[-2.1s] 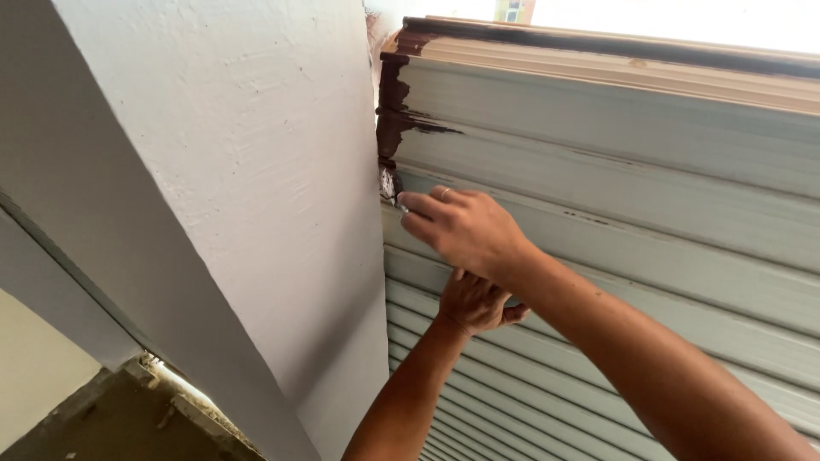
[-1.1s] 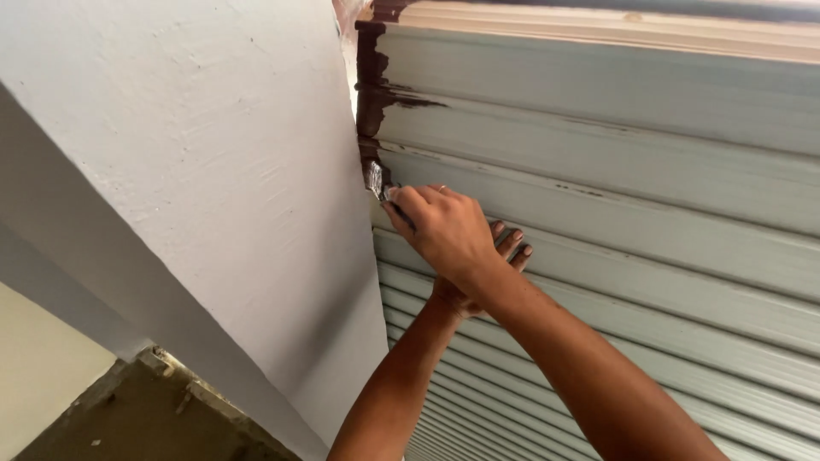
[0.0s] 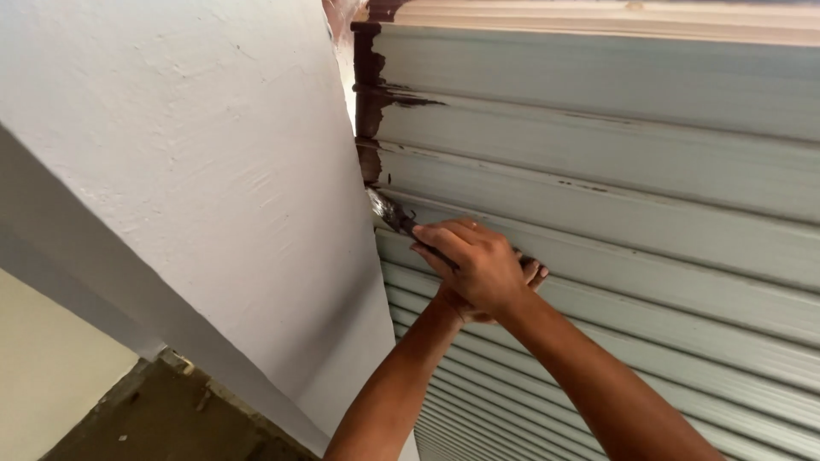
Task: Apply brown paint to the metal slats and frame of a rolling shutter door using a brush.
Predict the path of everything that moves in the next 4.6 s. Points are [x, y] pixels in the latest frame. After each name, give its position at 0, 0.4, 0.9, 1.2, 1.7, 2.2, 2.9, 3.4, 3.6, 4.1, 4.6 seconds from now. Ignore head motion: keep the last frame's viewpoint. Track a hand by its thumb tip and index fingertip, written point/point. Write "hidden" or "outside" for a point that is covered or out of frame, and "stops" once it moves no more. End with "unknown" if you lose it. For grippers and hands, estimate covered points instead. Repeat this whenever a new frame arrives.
dark-handled paintbrush: [411, 228] [385, 220] [436, 235] [390, 222] [385, 225] [435, 227] [422, 240] [390, 245] [410, 252] [423, 268] [416, 267]
left hand: [526, 287]/[529, 258] [528, 312]/[537, 269] [522, 287]/[519, 262] [522, 308]/[528, 274] [517, 304]/[517, 265] [520, 312]/[521, 266] [516, 299]/[519, 265] [524, 295]/[525, 257] [525, 295]/[528, 255] [521, 310]/[511, 283] [516, 318]/[513, 284]
right hand: [413, 249]/[418, 230] [391, 245]/[400, 244] [467, 262]/[456, 247] [425, 243]/[403, 237] [409, 235]/[399, 235] [434, 241]/[439, 228] [426, 258]/[436, 246] [396, 264]/[405, 255] [413, 273]/[423, 267] [446, 297]/[439, 287] [434, 300]/[422, 289]

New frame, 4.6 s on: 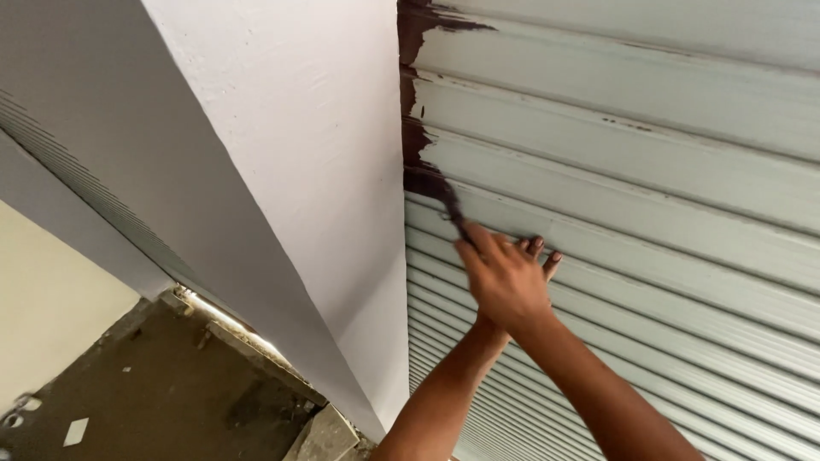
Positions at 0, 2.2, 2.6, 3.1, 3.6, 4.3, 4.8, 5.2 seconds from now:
dark-handled paintbrush: [459, 222] hidden [550, 283] [448, 228] [511, 288] [470, 264] [473, 279] [433, 249]
left hand: [549, 286]/[549, 251] [590, 317]/[585, 270] [551, 334]/[567, 289] [560, 306]/[546, 279] [526, 298]/[530, 284] [566, 336]/[561, 296] [561, 326]/[565, 296] [569, 344]/[565, 300]

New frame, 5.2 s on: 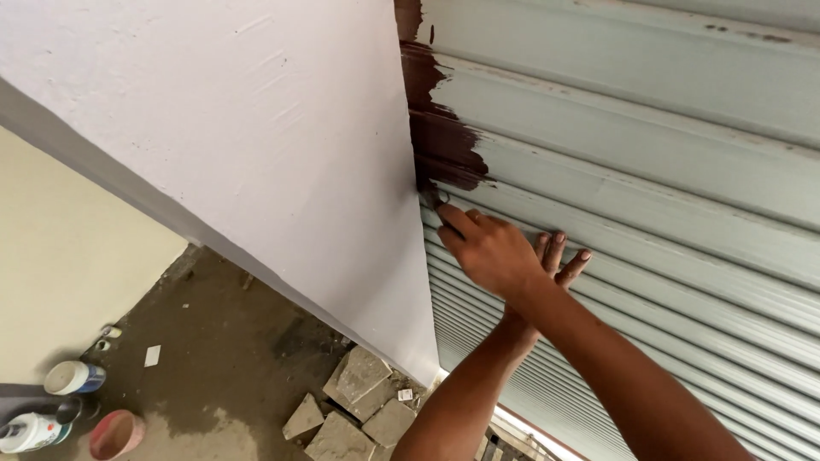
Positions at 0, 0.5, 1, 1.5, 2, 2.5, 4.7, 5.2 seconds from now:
dark-handled paintbrush: [439, 207] [489, 229] [458, 160] [741, 395] outside outside hidden [521, 257]
left hand: [593, 299]/[589, 253] [574, 284]/[562, 246] [550, 277]/[557, 254] [542, 268]/[575, 248] [586, 255]/[589, 221] [590, 260]/[589, 202] unknown
right hand: [461, 244]/[453, 234] [508, 263]/[496, 250] [477, 199]/[470, 185] [748, 430]/[749, 423] outside outside [480, 241]/[478, 234] [524, 274]/[521, 263]

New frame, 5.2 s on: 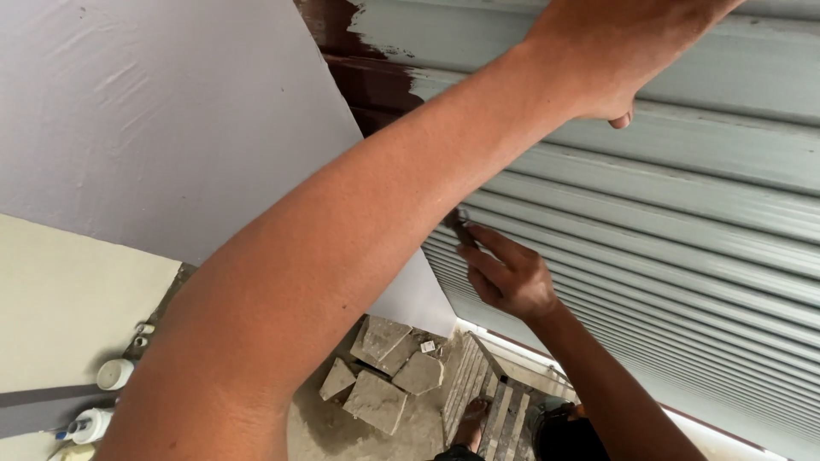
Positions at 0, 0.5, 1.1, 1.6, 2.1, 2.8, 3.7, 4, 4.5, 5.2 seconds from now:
dark-handled paintbrush: [464, 233] [458, 231] [452, 229] [456, 242] [461, 255] hidden hidden [454, 230] [469, 240] [411, 203]
left hand: [621, 105]/outside [612, 104]/outside [621, 103]/outside [610, 108]/outside [620, 107]/outside [628, 98]/outside [644, 102]/[634, 82] [642, 85]/[617, 94] [452, 154]/[469, 133] [327, 207]/[334, 196]
right hand: [470, 250]/[463, 240] [427, 229]/[436, 232] [469, 253]/[458, 244] [420, 243]/[416, 234] [467, 280]/[462, 271] [429, 237]/[429, 233] [430, 241]/[429, 236] [459, 247]/[454, 241] [472, 266]/[474, 254] [422, 223]/[415, 215]

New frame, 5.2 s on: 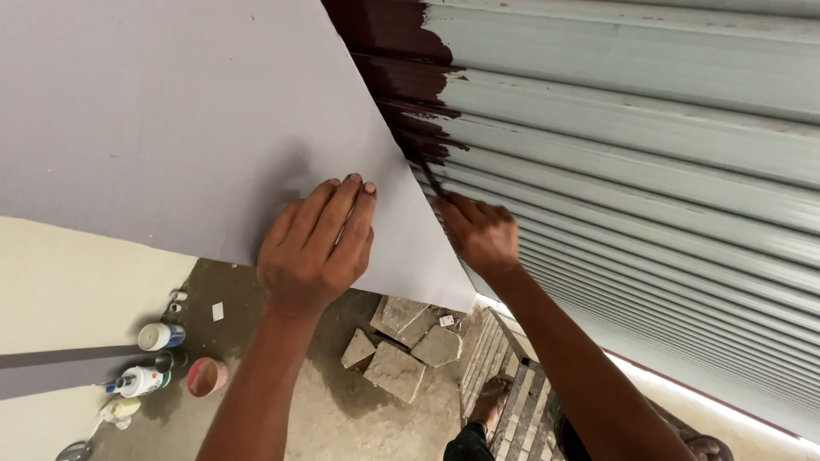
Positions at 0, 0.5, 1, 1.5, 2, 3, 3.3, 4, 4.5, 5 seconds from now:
dark-handled paintbrush: [437, 188] [462, 221] [450, 226] [426, 201] [467, 239] [543, 325] [598, 379] [585, 404] [583, 435] outside
left hand: [361, 199]/[368, 188] [364, 196]/[364, 190] [362, 208]/[362, 203] [357, 210]/[357, 204] [358, 207]/[356, 204] [364, 210]/[361, 205] [349, 193]/[350, 185] [286, 211]/[273, 219] [365, 189]/[359, 189] [362, 208]/[360, 205]
right hand: [448, 208]/[440, 200] [466, 246]/[466, 236] [457, 253]/[458, 240] [439, 226]/[435, 213] [487, 264]/[470, 257] [546, 351]/[549, 338] [606, 394]/[616, 386] [582, 410]/[589, 403] [585, 440]/[588, 432] outside

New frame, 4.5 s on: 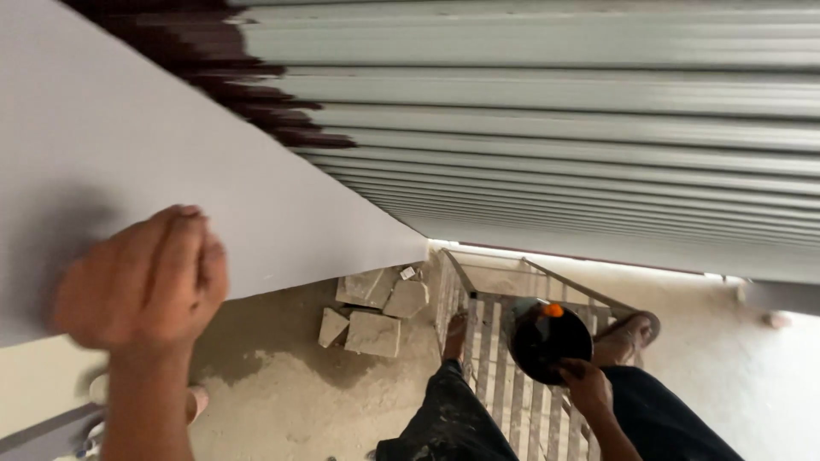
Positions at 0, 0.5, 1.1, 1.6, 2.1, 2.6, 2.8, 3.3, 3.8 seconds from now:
dark-handled paintbrush: [556, 366] [609, 390] [426, 219] [355, 182] [400, 207] [344, 178] [343, 181] [433, 222] [446, 218]
left hand: [230, 202]/[223, 203] [227, 226]/[224, 223] [227, 240]/[226, 238] [218, 240]/[216, 231] [215, 236]/[214, 232] [217, 231]/[216, 227] [216, 231]/[215, 227] [217, 230]/[216, 222] [250, 247]/[240, 244]
right hand: [559, 370]/[560, 362] [642, 392]/[620, 394] [455, 221]/[446, 222] [370, 190]/[365, 183] [426, 218]/[423, 212] [370, 200]/[351, 191] [370, 204]/[351, 192] [450, 247]/[449, 234] [460, 246]/[463, 235]

